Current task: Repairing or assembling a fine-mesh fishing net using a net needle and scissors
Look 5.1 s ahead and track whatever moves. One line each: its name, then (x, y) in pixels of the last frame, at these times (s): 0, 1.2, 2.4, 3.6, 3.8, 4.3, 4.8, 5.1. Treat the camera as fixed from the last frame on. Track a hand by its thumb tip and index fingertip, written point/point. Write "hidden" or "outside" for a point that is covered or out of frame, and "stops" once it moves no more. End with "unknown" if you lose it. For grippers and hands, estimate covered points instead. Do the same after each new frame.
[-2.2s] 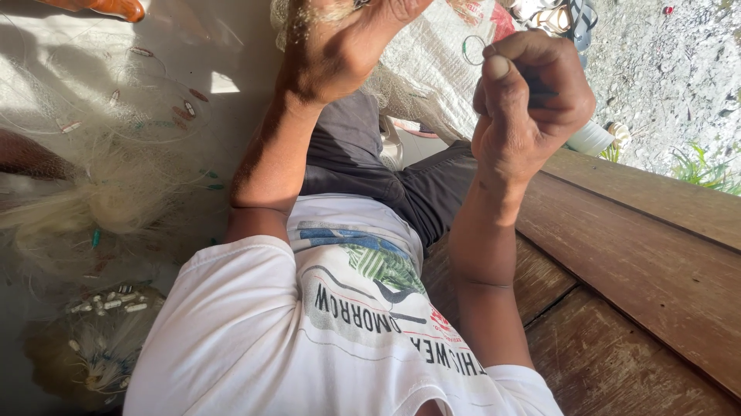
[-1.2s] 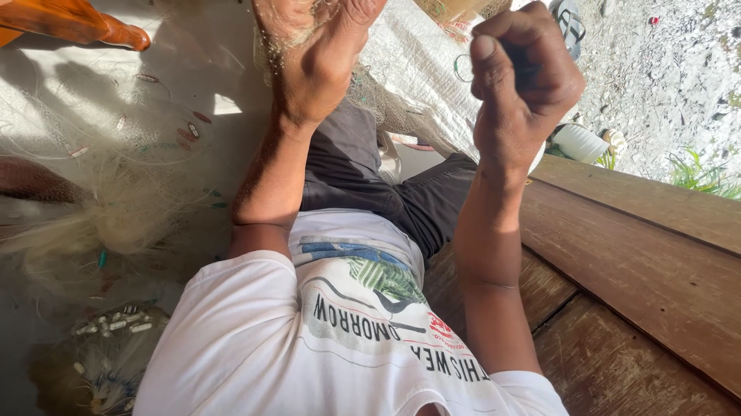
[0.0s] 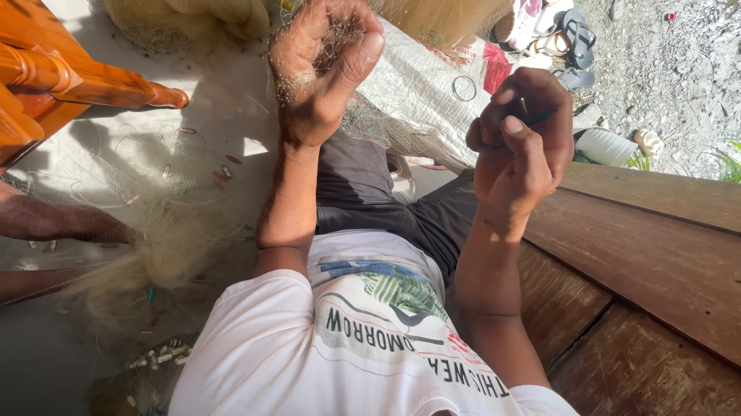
fine-mesh fishing net: (318, 60) (328, 70) (348, 83) (339, 85) (341, 82) (335, 87) (336, 86) (344, 74)
black net needle: (533, 118) (517, 161) hidden (468, 101) (466, 102) (460, 86) (462, 88) (487, 184)
left hand: (375, 44)/(376, 31) (401, 60)/(404, 57) (393, 98)/(394, 100) (397, 104)/(389, 101) (398, 92)/(391, 91) (391, 97)/(384, 96) (390, 95)/(385, 93) (384, 75)/(395, 69)
right hand: (510, 123)/(527, 74) (543, 163)/(554, 137) (446, 133)/(440, 118) (427, 82)/(423, 84) (431, 77)/(423, 82) (419, 67)/(415, 68) (410, 80)/(411, 62) (460, 164)/(443, 160)

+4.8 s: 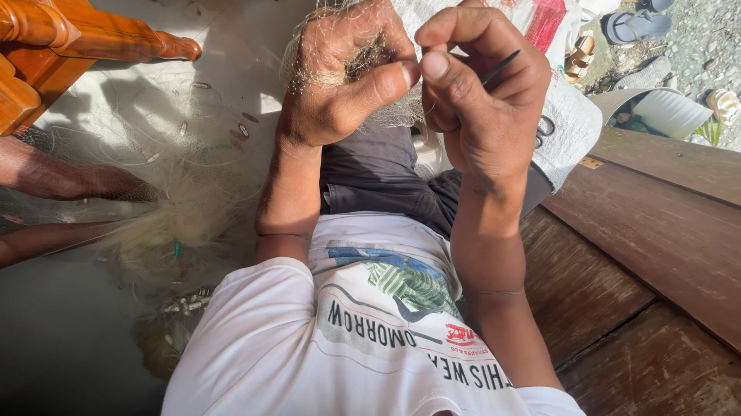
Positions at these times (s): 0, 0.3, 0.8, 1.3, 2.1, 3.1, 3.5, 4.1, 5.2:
fine-mesh fishing net: (342, 69) (351, 54) (360, 50) (355, 56) (346, 57) (380, 57) (363, 64) (341, 54) (351, 49)
black net needle: (496, 72) (518, 183) (469, 216) (471, 221) (463, 214) (634, 129) (661, 131) (645, 147) (522, 114)
left hand: (407, 77)/(401, 76) (399, 55)/(414, 45) (408, 27)/(420, 19) (415, 33)/(427, 17) (404, 35)/(420, 14) (448, 68)/(456, 64) (442, 58)/(443, 55) (410, 50)/(414, 45) (431, 61)/(392, 58)
right hand: (431, 62)/(432, 37) (489, 159)/(469, 151) (445, 195)/(433, 188) (446, 198)/(434, 194) (472, 205)/(454, 202) (722, 132)/(732, 117) (740, 133)/outside (702, 150)/(674, 136) (516, 110)/(536, 87)

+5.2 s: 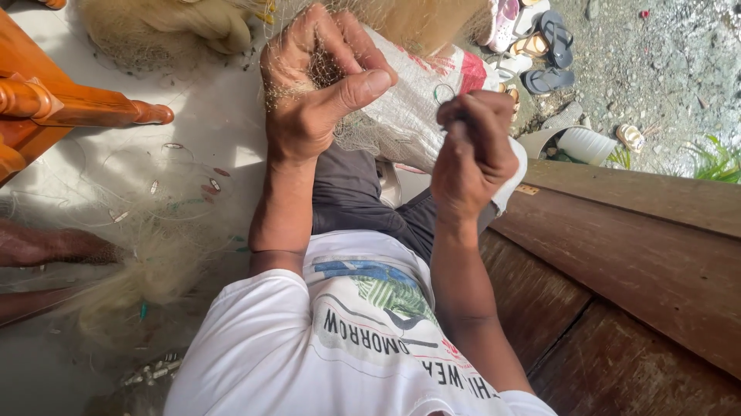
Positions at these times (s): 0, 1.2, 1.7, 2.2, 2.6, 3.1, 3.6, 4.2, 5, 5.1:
fine-mesh fishing net: (318, 72) (299, 82) (309, 85) (314, 84) (316, 79) (316, 78) (301, 76) (292, 80) stops
black net needle: (457, 125) (391, 77) (388, 90) (289, 194) (375, 170) (358, 193) (398, 85) (385, 86) (379, 102) (380, 105)
left hand: (381, 81)/(351, 78) (364, 89)/(337, 89) (379, 102)/(347, 98) (375, 104)/(344, 96) (379, 97)/(347, 86) (380, 95)/(348, 87) (364, 92)/(336, 82) (356, 98)/(326, 92) (361, 102)/(334, 96) (363, 101)/(334, 97)
right hand: (453, 123)/(464, 103) (388, 92)/(399, 73) (390, 100)/(386, 69) (288, 237)/(283, 237) (394, 174)/(393, 151) (375, 192)/(372, 172) (405, 98)/(397, 76) (383, 80)/(382, 81) (373, 89)/(380, 99) (371, 93)/(379, 100)

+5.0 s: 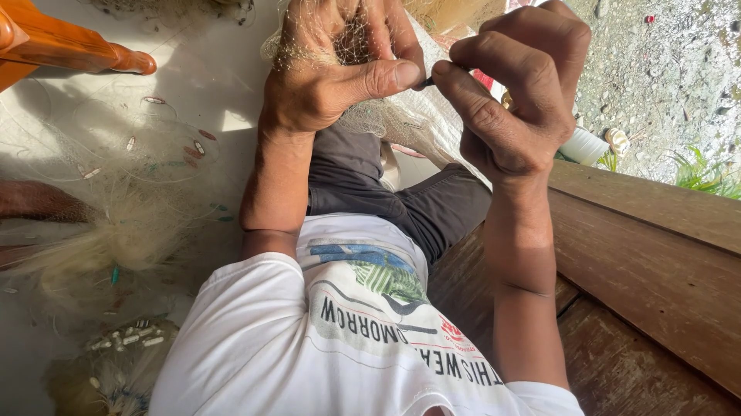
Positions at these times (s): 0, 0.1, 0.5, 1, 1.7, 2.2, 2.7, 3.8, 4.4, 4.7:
fine-mesh fishing net: (339, 49) (339, 49) (344, 50) (347, 51) (347, 56) (352, 57) (354, 58) (351, 66) (347, 65) (343, 69)
black net needle: (428, 82) (429, 86) (441, 84) (444, 101) (445, 104) (425, 107) (421, 119) (443, 91) (442, 107) (451, 129)
left hand: (409, 80)/(381, 69) (412, 79)/(381, 70) (413, 82)/(384, 71) (420, 80)/(386, 76) (422, 84)/(388, 75) (420, 75)/(389, 77) (420, 75)/(387, 77) (424, 70)/(394, 74) (422, 79)/(389, 83) (422, 85)/(380, 89)
right hand: (422, 66)/(431, 80) (420, 70)/(430, 81) (439, 72)/(442, 83) (419, 94)/(412, 104) (423, 110)/(409, 108) (429, 115)/(468, 53) (424, 123)/(444, 71) (456, 114)/(435, 73) (450, 132)/(444, 94) (458, 159)/(461, 131)

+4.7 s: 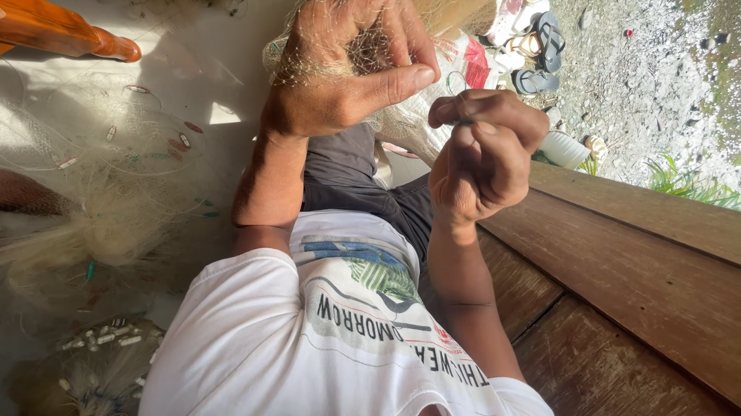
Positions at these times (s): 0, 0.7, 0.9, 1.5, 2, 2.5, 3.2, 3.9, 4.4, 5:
fine-mesh fishing net: (353, 58) (354, 64) (357, 65) (362, 62) (354, 56) (351, 53) (356, 20) (357, 15) (344, 12) (342, 15)
black net needle: (463, 122) (482, 144) (485, 131) (490, 106) (496, 86) (498, 80) (497, 73) (506, 80) (480, 104) (454, 123)
left hand: (432, 79)/(391, 79) (432, 91)/(398, 85) (436, 89)/(398, 80) (435, 83)/(403, 81) (427, 78)/(402, 75) (425, 68)/(404, 59) (448, 20)/(443, 1) (442, 22)/(435, 9) (432, 18)/(430, 26) (442, 14)/(415, 43)
right hand: (468, 153)/(474, 125) (443, 242)/(437, 191) (477, 289)/(528, 264) (467, 89)/(467, 55) (470, 59)/(459, 60) (469, 54)/(461, 47) (464, 53)/(457, 51) (469, 57)/(463, 50) (434, 81)/(434, 70) (411, 93)/(409, 92)

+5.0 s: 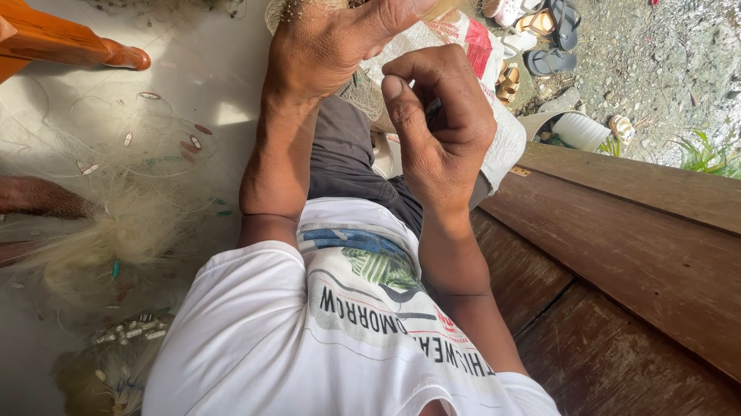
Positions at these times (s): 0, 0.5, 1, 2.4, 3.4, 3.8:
fine-mesh fishing net: (313, 7) (310, 10) (312, 12) (317, 44) (338, 39) (333, 19)
black net needle: (433, 111) (428, 114) (431, 128) (495, 123) (472, 119) (517, 101)
left hand: outside/(392, 31) (415, 1)/(411, 14) outside/(388, 40) (410, 15)/(412, 10) (401, 63)/(402, 56) (397, 30)/(395, 22)
right hand: (386, 83)/(385, 82) (382, 88)/(380, 87) (391, 105)/(383, 107) (461, 111)/(462, 113) (437, 113)/(435, 110) (521, 104)/(537, 58)

